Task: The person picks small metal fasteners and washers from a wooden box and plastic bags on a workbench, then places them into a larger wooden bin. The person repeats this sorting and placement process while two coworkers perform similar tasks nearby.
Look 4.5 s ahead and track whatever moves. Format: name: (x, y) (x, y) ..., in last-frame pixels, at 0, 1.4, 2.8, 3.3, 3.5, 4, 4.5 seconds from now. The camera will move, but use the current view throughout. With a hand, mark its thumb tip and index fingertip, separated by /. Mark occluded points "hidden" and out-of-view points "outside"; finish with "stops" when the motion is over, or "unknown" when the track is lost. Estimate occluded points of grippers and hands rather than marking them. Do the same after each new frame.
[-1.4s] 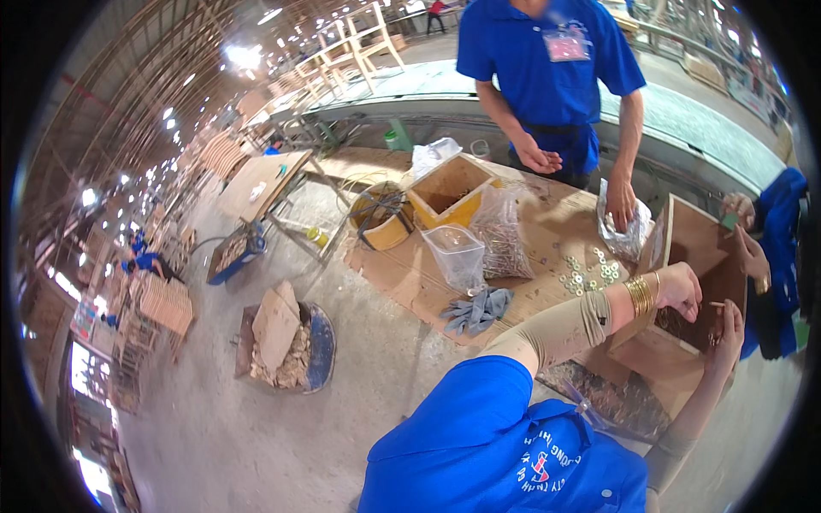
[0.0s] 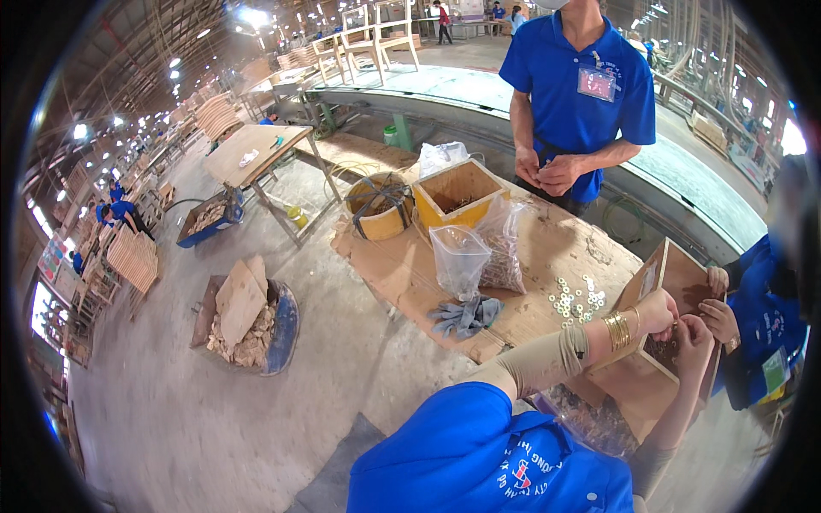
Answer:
handful of brass bolts: (679, 321) (685, 378) (690, 341) (681, 340) (680, 338) (678, 330) (686, 343)
handful of metal washers: hidden (660, 323) (679, 332) (673, 335) (672, 336) (672, 333) hidden
left hand: (670, 318)/(675, 323) (670, 322)/(674, 323) (676, 329)/(681, 330) (674, 332)/(677, 333) (673, 332)/(675, 334) (674, 331)/(676, 332) (678, 336)/(681, 335)
right hand: (683, 323)/(682, 321) (700, 362)/(697, 356) (691, 340)/(686, 339) (685, 338)/(684, 340) (683, 336)/(684, 340) (682, 331)/(681, 333) (693, 332)/(691, 330)

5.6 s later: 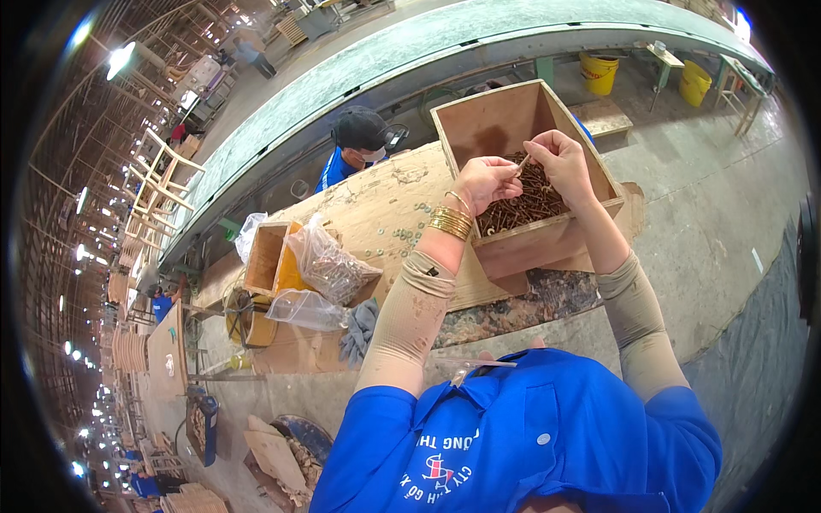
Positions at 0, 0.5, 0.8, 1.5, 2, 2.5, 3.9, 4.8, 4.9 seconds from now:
handful of brass bolts: (523, 162) (520, 173) (521, 174) (534, 167) (512, 166) (489, 166) (519, 177) stops
handful of metal washers: (516, 172) (516, 180) (518, 179) hidden hidden hidden (507, 189) (516, 187) (517, 187)
left hand: (515, 170)/(517, 171) (514, 175)/(518, 174) (514, 172)/(520, 169) (519, 168)/(522, 171) (482, 165)/(485, 168) (438, 285)/(434, 270) (506, 177)/(497, 151) (510, 182)/(514, 181) (511, 182)/(515, 181)
right hand: (529, 143)/(533, 149) (520, 158)/(527, 156) (518, 167)/(519, 162) (543, 153)/(541, 149) (515, 189)/(501, 171) (488, 163)/(479, 144) (525, 172)/(531, 166) stops

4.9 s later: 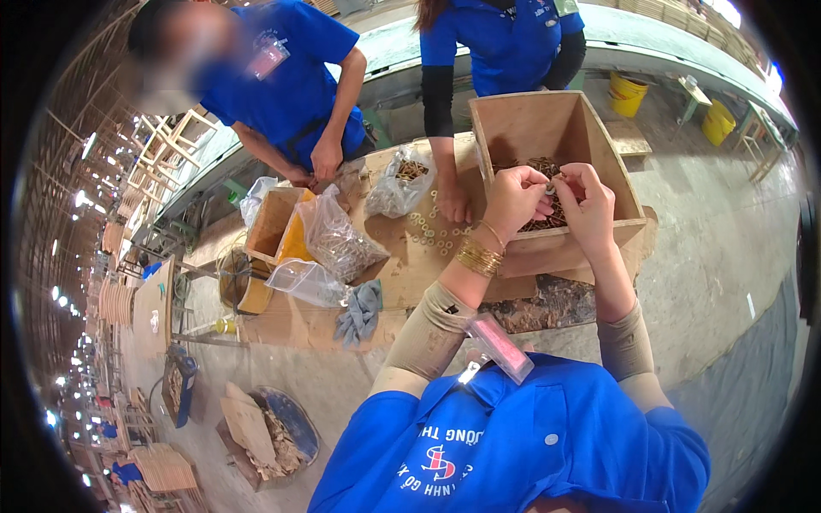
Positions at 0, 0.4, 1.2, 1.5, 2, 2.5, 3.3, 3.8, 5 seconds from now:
handful of metal washers: hidden hidden hidden hidden hidden hidden hidden (436, 232) (417, 279)
left hand: (544, 184)/(548, 184) (547, 179)/(551, 184) (492, 172)/(493, 172) (445, 258)/(447, 259) (423, 271)/(421, 267) (430, 248)/(432, 245) (444, 236)/(436, 231) (437, 237)/(435, 235) (415, 263)/(419, 257)
right hand: (559, 181)/(565, 172) (564, 183)/(567, 170) (564, 190)/(558, 185) (404, 262)/(399, 256) (448, 199)/(453, 188) (446, 218)/(447, 214) (444, 233)/(441, 233) (439, 230)/(437, 225) (402, 177)/(416, 171)

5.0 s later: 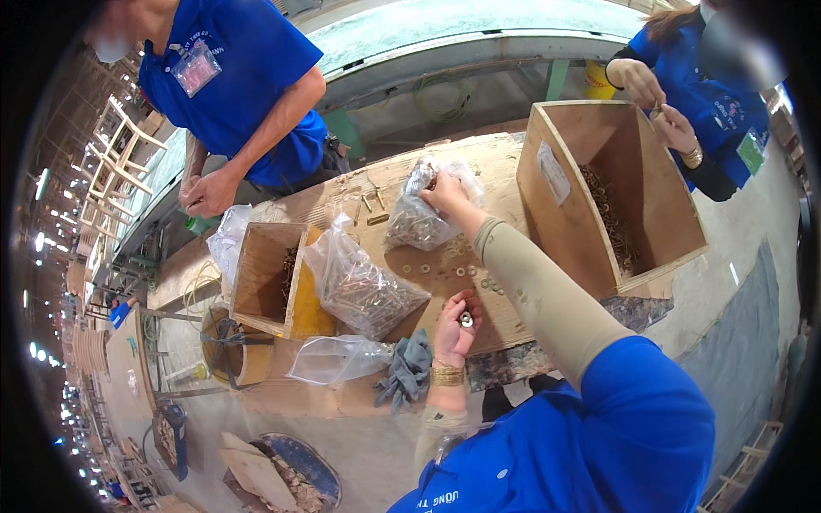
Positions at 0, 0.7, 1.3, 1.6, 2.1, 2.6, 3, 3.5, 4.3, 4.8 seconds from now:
handful of metal washers: (466, 319) (481, 329) (477, 317) (463, 288) (470, 310) (505, 270) hidden hidden hidden hidden
handful of brass bolts: hidden (438, 184) (476, 178) (491, 212) (503, 273) (528, 254) (577, 199) (644, 202) (641, 212) (658, 207)
left hand: (461, 301)/(465, 292) (481, 306)/(487, 301) (475, 291)/(481, 288) (457, 264)/(465, 260) (470, 288)/(472, 285) (503, 271)/(508, 261) (582, 217)/(590, 216) (634, 207)/(641, 205) (639, 218)/(644, 224) (640, 216)/(643, 213)
right hand: (424, 193)/(437, 184) (440, 193)/(443, 192) (476, 173)/(473, 178) (493, 204)/(482, 203) (490, 260)/(486, 259) (527, 260)/(522, 260) (587, 203)/(587, 202) (651, 196)/(647, 191) (648, 193)/(642, 190) (661, 194)/(657, 197)

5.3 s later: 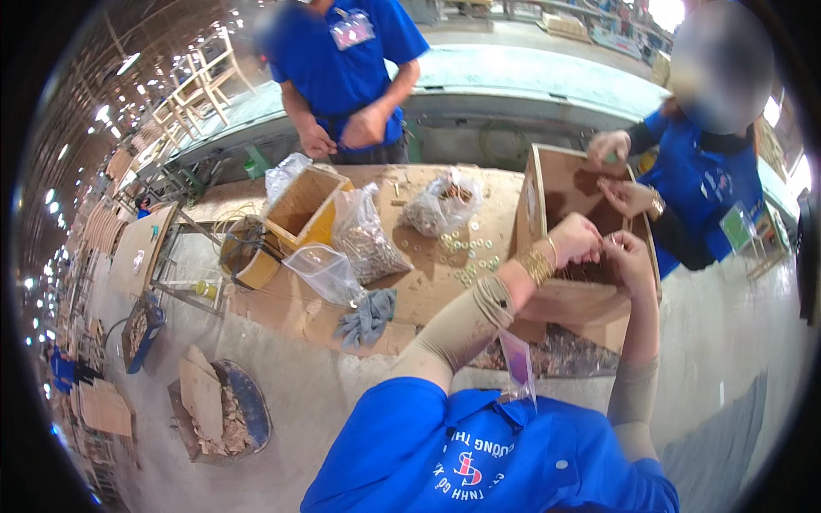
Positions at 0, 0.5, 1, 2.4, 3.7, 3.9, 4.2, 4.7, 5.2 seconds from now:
handful of brass bolts: (605, 242) (616, 253) (573, 228) hidden (587, 233) (597, 241) (603, 240) (599, 227) (607, 228)
left hand: (597, 247)/(601, 248) (583, 224)/(587, 230) (564, 227)/(567, 231) (586, 239)/(584, 240) (582, 233)/(585, 233) stops
right hand: (608, 240)/(608, 246) (615, 236)/(606, 242) (579, 226)/(575, 233) (584, 247)/(583, 253) (590, 229)/(590, 236) (596, 221)/(592, 231) (607, 230)/(602, 230) (608, 218)/(603, 212) (594, 238)/(590, 231)

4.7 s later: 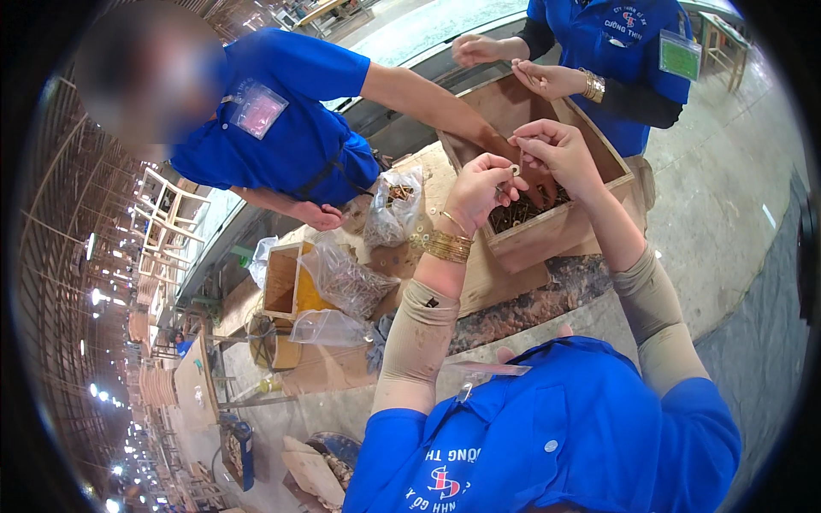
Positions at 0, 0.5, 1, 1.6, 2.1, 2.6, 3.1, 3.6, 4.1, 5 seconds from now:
handful of metal washers: (514, 171) (506, 187) (508, 185) (508, 172) (519, 170) hidden hidden hidden hidden hidden
handful of brass bolts: (521, 154) (535, 147) (548, 141) (525, 160) (523, 153) hidden hidden hidden hidden hidden
left hand: (510, 168)/(513, 164) (512, 172)/(519, 167) (512, 172)/(519, 170) (508, 168)/(515, 165) (513, 165)/(523, 168) (512, 166)/(519, 164) (511, 158)/(516, 160) (446, 311)/(445, 302) (443, 345)/(448, 337) (430, 357)/(434, 350)
right hand: (523, 140)/(517, 136) (523, 168)/(517, 163) (550, 144)/(541, 139) (529, 146)/(528, 144) (527, 147)/(528, 138) (517, 159)/(514, 146) (529, 149)/(526, 147) (408, 258)/(405, 258) (399, 189)/(407, 184) (402, 194)/(404, 184)

